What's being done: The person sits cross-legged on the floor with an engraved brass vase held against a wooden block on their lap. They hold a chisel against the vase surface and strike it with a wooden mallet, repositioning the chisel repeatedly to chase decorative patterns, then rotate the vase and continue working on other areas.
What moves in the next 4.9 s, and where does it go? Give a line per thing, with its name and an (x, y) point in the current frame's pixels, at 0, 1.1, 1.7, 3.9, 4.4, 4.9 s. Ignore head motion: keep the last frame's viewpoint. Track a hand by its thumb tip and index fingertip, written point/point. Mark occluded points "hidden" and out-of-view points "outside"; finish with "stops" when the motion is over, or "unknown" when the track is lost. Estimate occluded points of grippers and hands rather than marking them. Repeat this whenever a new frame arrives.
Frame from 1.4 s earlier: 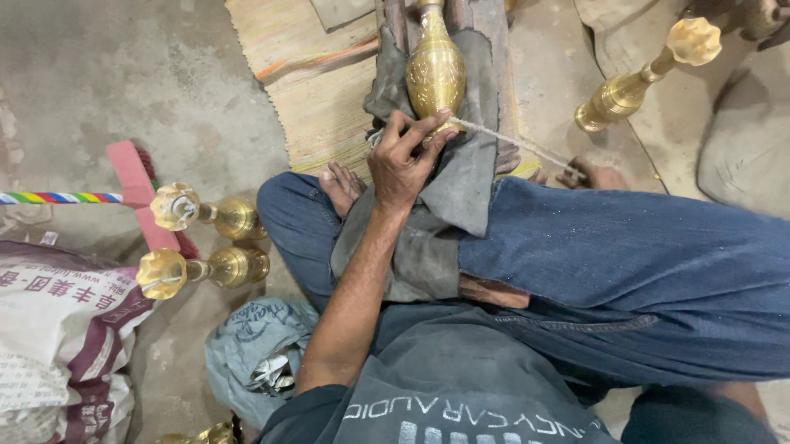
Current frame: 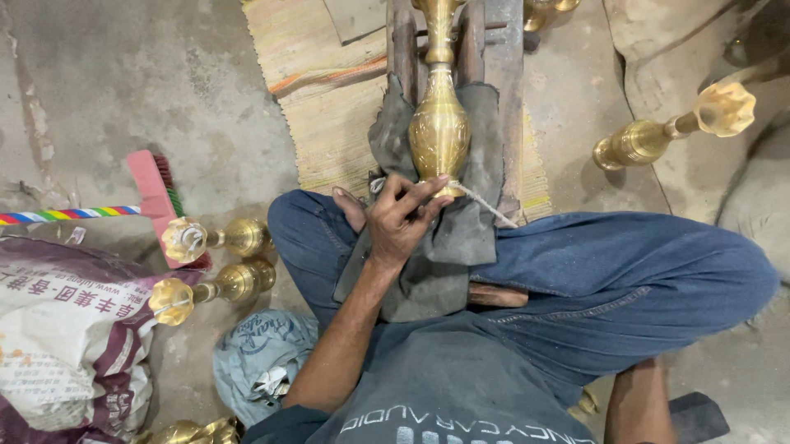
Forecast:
engraved brass vase: (439, 105) (447, 132) (455, 115) (442, 103) (448, 99) (448, 111)
grey padding cloth: (457, 234) (457, 234) (457, 234) (488, 152) (489, 130) (495, 136)
thin grey rope: (479, 201) (468, 214) (474, 195) (477, 191) (486, 176) (481, 190)
left hand: (449, 202)/(441, 174) (449, 232)/(426, 204) (441, 219)/(449, 191) (456, 199)/(474, 183) (463, 182)/(487, 160) (439, 215)/(458, 183)
right hand: (634, 230)/(624, 230) (485, 237)/(492, 208) (572, 165)/(584, 152) (462, 37)/(466, 12) outside outside

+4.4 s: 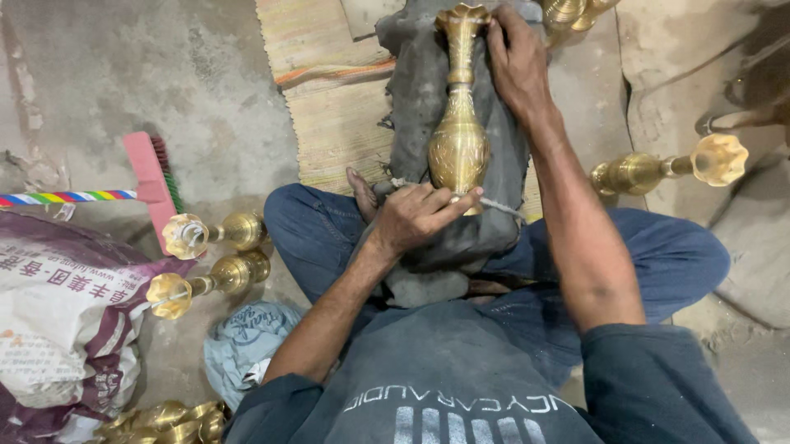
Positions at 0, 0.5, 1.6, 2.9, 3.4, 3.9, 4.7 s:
engraved brass vase: (459, 123) (457, 133) (459, 141) (458, 136) (458, 135) (459, 137) (463, 140)
grey padding cloth: (496, 160) (501, 165) (498, 178) (498, 178) (498, 178) (496, 189) (508, 178)
thin grey rope: (488, 202) (481, 213) (470, 212) stops
dark metal chisel: hidden hidden (398, 162) (412, 135) (416, 132) (430, 128) (456, 131)
wooden mallet stick: (486, 287) (486, 287) (486, 287) (487, 273) (486, 273) (579, 313) (458, 284)
left hand: (465, 203)/(490, 186) (438, 230)/(460, 203) (405, 168)/(400, 150) (429, 151)/(421, 122) (433, 148)/(425, 117) (443, 147)/(439, 112) (465, 157)/(466, 118)
right hand: outside (496, 20)/outside (474, 49)/(484, 39) (428, 277)/(426, 255) (447, 275)/(444, 254) (523, 324)/(516, 270) (453, 303)/(454, 278)

